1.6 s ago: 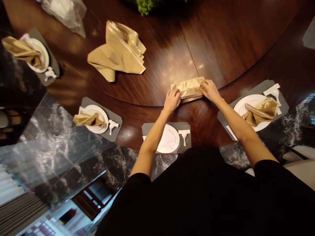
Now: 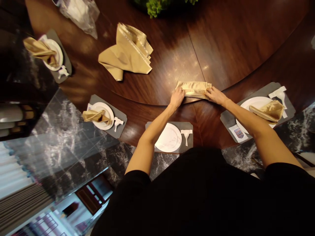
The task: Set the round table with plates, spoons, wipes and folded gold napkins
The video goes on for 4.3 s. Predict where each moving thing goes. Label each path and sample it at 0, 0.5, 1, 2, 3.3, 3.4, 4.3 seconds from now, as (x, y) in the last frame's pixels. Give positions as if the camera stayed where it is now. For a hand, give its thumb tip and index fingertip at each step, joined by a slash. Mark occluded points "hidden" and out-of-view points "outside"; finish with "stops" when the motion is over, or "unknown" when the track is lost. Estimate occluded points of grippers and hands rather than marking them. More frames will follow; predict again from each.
gold cloth napkin: (194, 90) (194, 89) (196, 89) (192, 95) (183, 96) (181, 97) (181, 94)
left hand: (183, 96)/(185, 93) (192, 99)/(193, 96) (196, 98)/(193, 88) (187, 95)/(187, 89) (183, 95)/(183, 97) (183, 95)/(183, 97) (184, 100)/(186, 99)
right hand: (204, 99)/(202, 94) (196, 82)/(194, 79) (193, 77)/(193, 74) (199, 99)/(196, 96) (186, 96)/(184, 96) (184, 95)/(184, 92) unknown

